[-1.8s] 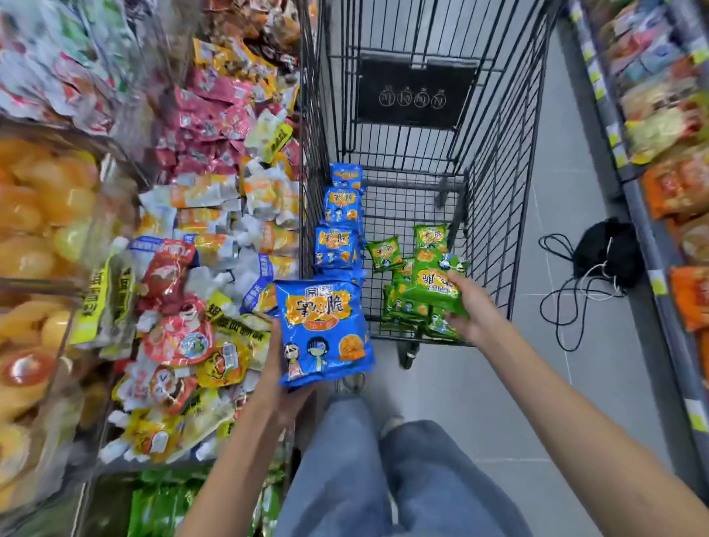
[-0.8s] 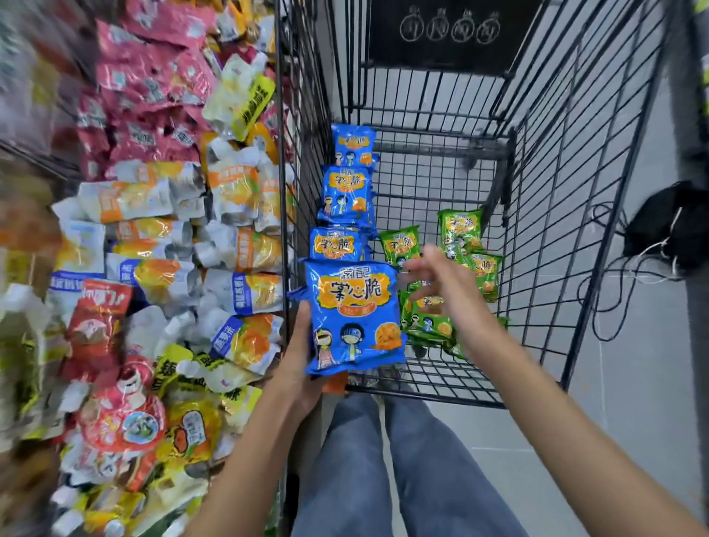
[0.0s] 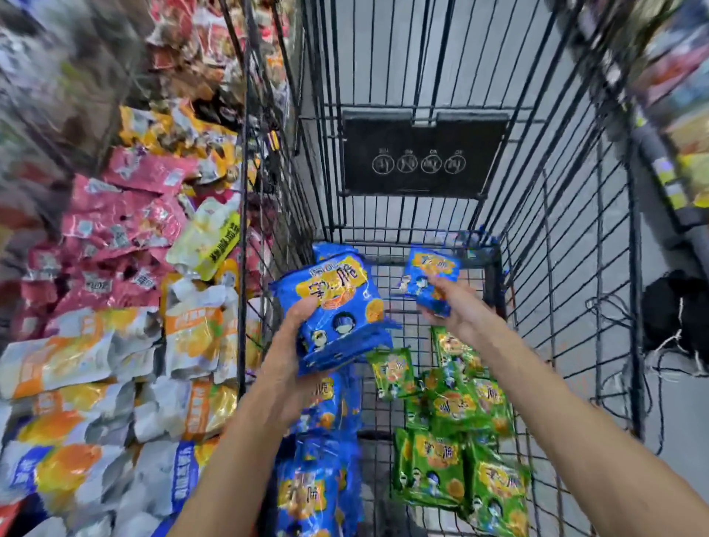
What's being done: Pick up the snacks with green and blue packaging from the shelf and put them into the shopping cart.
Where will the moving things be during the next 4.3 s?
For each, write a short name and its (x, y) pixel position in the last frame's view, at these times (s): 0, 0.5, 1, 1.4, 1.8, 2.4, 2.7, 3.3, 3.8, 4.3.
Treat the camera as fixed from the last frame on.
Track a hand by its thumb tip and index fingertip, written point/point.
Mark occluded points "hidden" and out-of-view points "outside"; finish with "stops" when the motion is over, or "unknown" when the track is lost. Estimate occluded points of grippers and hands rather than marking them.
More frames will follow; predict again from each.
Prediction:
blue snack packet: (430, 279) (382, 317) (381, 319) (381, 319) (381, 319) (381, 319) hidden hidden hidden hidden
blue snack packet: (330, 301) (330, 284) (374, 256) (391, 276) (371, 271) (371, 271) (371, 271) (371, 271) hidden hidden
blue snack packet: hidden hidden (324, 278) (328, 285) (333, 291) (403, 294) (378, 306) stops
blue snack packet: hidden hidden hidden hidden hidden (328, 295) (326, 295) (392, 247) (378, 265) hidden
blue snack packet: hidden hidden hidden hidden hidden hidden hidden (327, 289) (335, 297) (374, 254)
left hand: (330, 309)/(351, 302) (317, 287)/(335, 291) (335, 262)/(327, 270) (329, 273)/(324, 281) (336, 274)/(322, 281) (317, 273)/(300, 276) (316, 273)/(303, 277) (311, 276)/(303, 267) (324, 285)/(312, 272) (302, 258)/(290, 221)
right hand: (426, 279)/(427, 282) (383, 319)/(403, 316) (382, 254)/(378, 257) (391, 279)/(399, 281) (367, 260)/(353, 275) (403, 296)/(408, 294) (381, 309)/(401, 307) (399, 250)/(395, 251) (387, 258)/(391, 265) (376, 258)/(376, 255)

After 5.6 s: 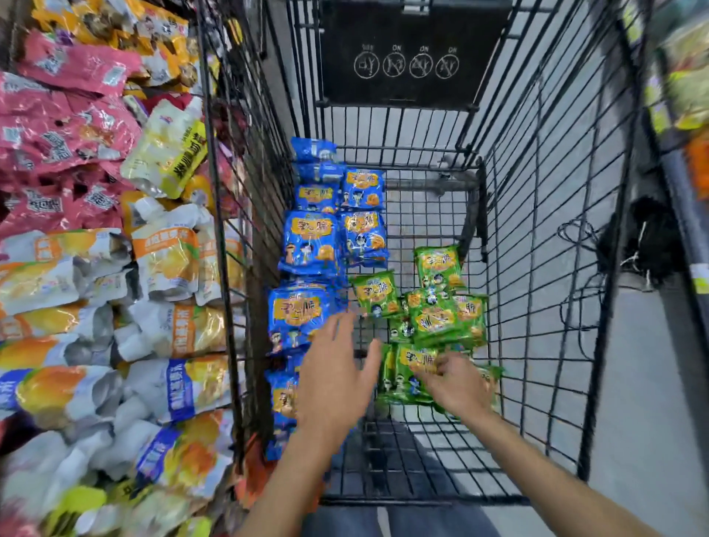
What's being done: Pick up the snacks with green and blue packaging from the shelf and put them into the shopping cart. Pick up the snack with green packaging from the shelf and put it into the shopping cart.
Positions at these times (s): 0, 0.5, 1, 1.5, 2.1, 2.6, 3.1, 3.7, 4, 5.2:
green snack packet: (434, 316) (434, 316) (434, 316) (434, 316) (434, 316) (434, 316) (426, 320) outside outside outside
green snack packet: (417, 371) (413, 373) (423, 393) (388, 396) (384, 395) hidden hidden hidden hidden hidden
green snack packet: (485, 384) (485, 384) (485, 384) (462, 377) (450, 387) (388, 375) (375, 361) outside outside outside
left hand: (375, 337)/(363, 310) (388, 377)/(384, 355) (413, 387)/(419, 385) (385, 387)/(355, 358) (380, 381)/(351, 359) (411, 375)/(360, 345) (383, 351)/(327, 328) outside outside unknown
right hand: (412, 365)/(431, 370) (408, 369)/(434, 366) (428, 392)/(427, 392) (445, 390)/(500, 384) (460, 377)/(479, 363) (428, 322)/(434, 321) (420, 326)/(442, 325) (510, 527)/(534, 495) outside outside

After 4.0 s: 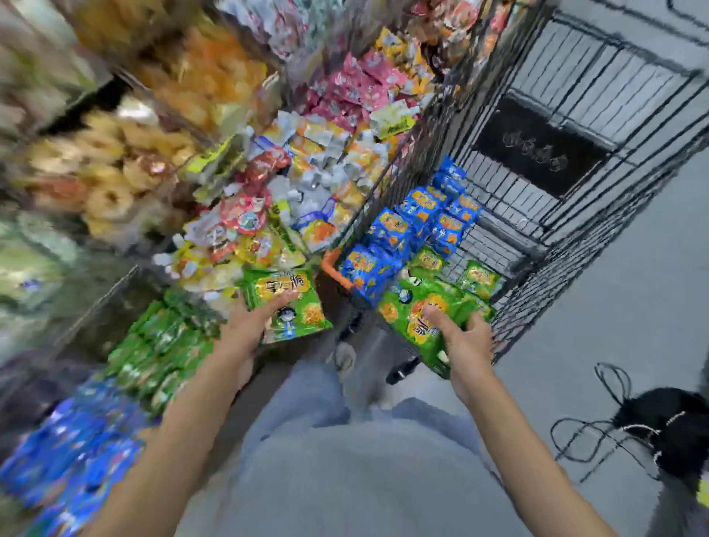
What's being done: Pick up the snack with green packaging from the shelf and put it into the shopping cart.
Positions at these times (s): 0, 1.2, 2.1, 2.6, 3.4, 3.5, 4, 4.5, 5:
green snack packet: (423, 316) (107, 378) (103, 344) (104, 343) (81, 345) stops
green snack packet: hidden hidden hidden hidden (49, 445) (55, 449) (62, 444) (60, 404) (105, 372)
green snack packet: (284, 302) outside (27, 459) (53, 446) (115, 350) (111, 348) (117, 353) (99, 355) (99, 355)
left hand: (306, 297)/(282, 284) outside (10, 444)/(43, 448) (44, 434)/(53, 441) (45, 433)/(47, 453) (51, 438)/(50, 463) (62, 436)/(58, 461) (75, 398)/(74, 394) (120, 402)/(96, 406)
right hand: (423, 308)/(437, 309) (92, 379)/(121, 338) (99, 354)/(117, 335) (103, 348)/(124, 341) (116, 358)/(132, 335) (118, 354)/(124, 325) (116, 362)/(140, 341) (93, 400)/(102, 386) (125, 368)/(139, 347)

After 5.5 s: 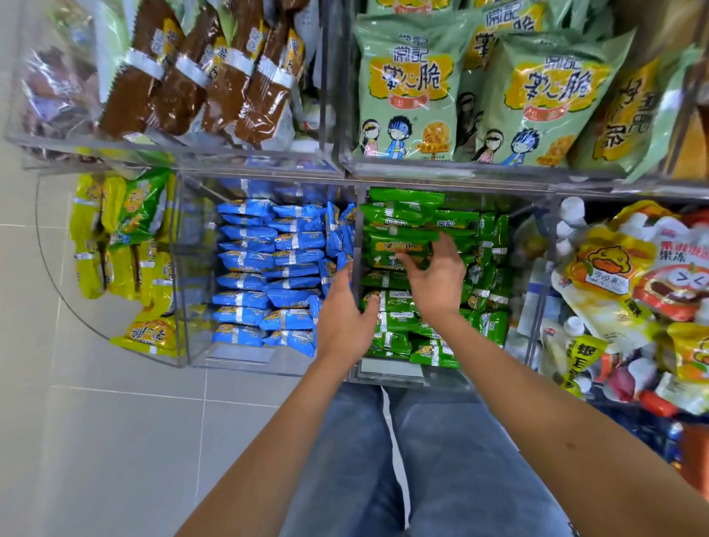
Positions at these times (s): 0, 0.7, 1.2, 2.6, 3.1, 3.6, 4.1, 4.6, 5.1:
green snack packet: (399, 245) (411, 246) (401, 241) (408, 251) (415, 264) hidden hidden hidden hidden
green snack packet: hidden hidden hidden hidden hidden hidden (637, 511) (637, 511) (618, 496)
left hand: (375, 292)/(353, 261) (374, 288)/(351, 262) (373, 288)/(348, 261) (367, 290)/(349, 264) (318, 384)/(313, 358) (402, 439)/(407, 414) outside outside outside
right hand: (398, 253)/(426, 235) (396, 255)/(418, 277) (392, 250)/(409, 271) (403, 267)/(447, 243) (421, 379)/(423, 358) outside outside outside (631, 499)/(616, 523)

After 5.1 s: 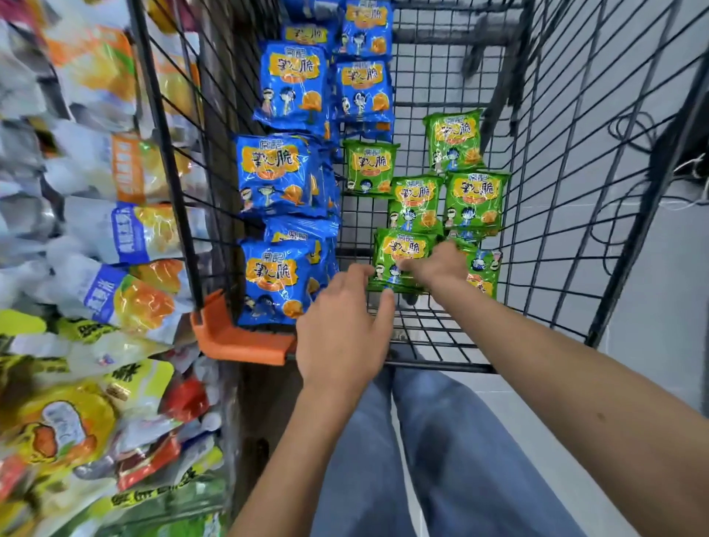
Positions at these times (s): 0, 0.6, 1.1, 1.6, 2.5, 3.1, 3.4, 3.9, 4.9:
green snack packet: (401, 259) (344, 225) (316, 201) (308, 202) (303, 204) (282, 206) (298, 202) (359, 198) hidden
green snack packet: (370, 167) (370, 167) (367, 159) (407, 204) (356, 220) (336, 223) (350, 219) hidden hidden
green snack packet: (414, 204) (414, 204) (414, 204) (412, 201) (407, 196) (388, 190) (432, 193) (416, 223) (385, 171)
green snack packet: (454, 141) (454, 141) (454, 141) (454, 141) (454, 141) (454, 141) (454, 141) (454, 141) (456, 124)
left hand: (386, 282)/(371, 263) (334, 200)/(339, 200) (296, 169)/(303, 175) (294, 164)/(281, 173) (355, 204)/(335, 201) (334, 204)/(317, 196) (351, 193)/(304, 185) (415, 182)/(349, 185) (391, 159)/(378, 165)
right hand: (396, 257)/(434, 256) (379, 207)/(373, 201) (360, 168)/(388, 163) (415, 191)/(430, 176) (401, 217)/(442, 184) (380, 204)/(409, 184) (417, 190)/(468, 164) (425, 199)/(414, 211) (446, 122)/(474, 111)

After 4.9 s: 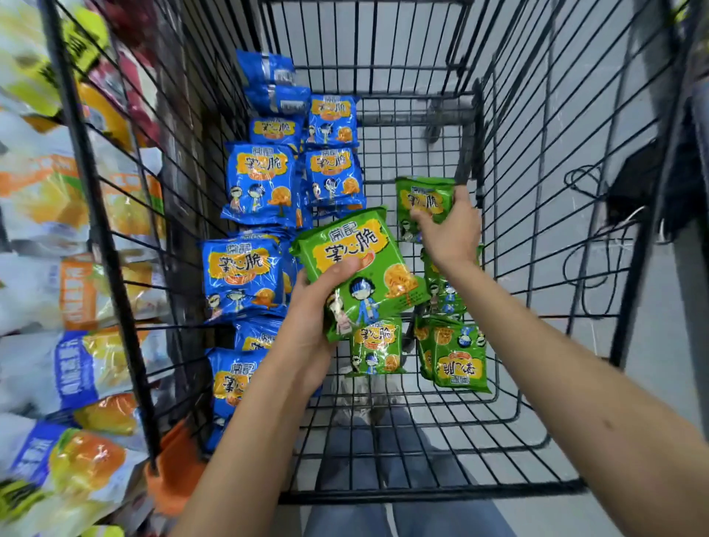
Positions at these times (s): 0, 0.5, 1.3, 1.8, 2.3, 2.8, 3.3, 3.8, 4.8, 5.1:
green snack packet: (359, 269) outside hidden outside outside outside outside outside outside outside
green snack packet: (425, 207) (505, 449) outside outside outside outside outside stops
left hand: (363, 267)/(352, 258) outside/(247, 466) unknown
right hand: (416, 206)/(442, 194) (496, 449)/(526, 376) outside outside outside outside outside outside outside outside

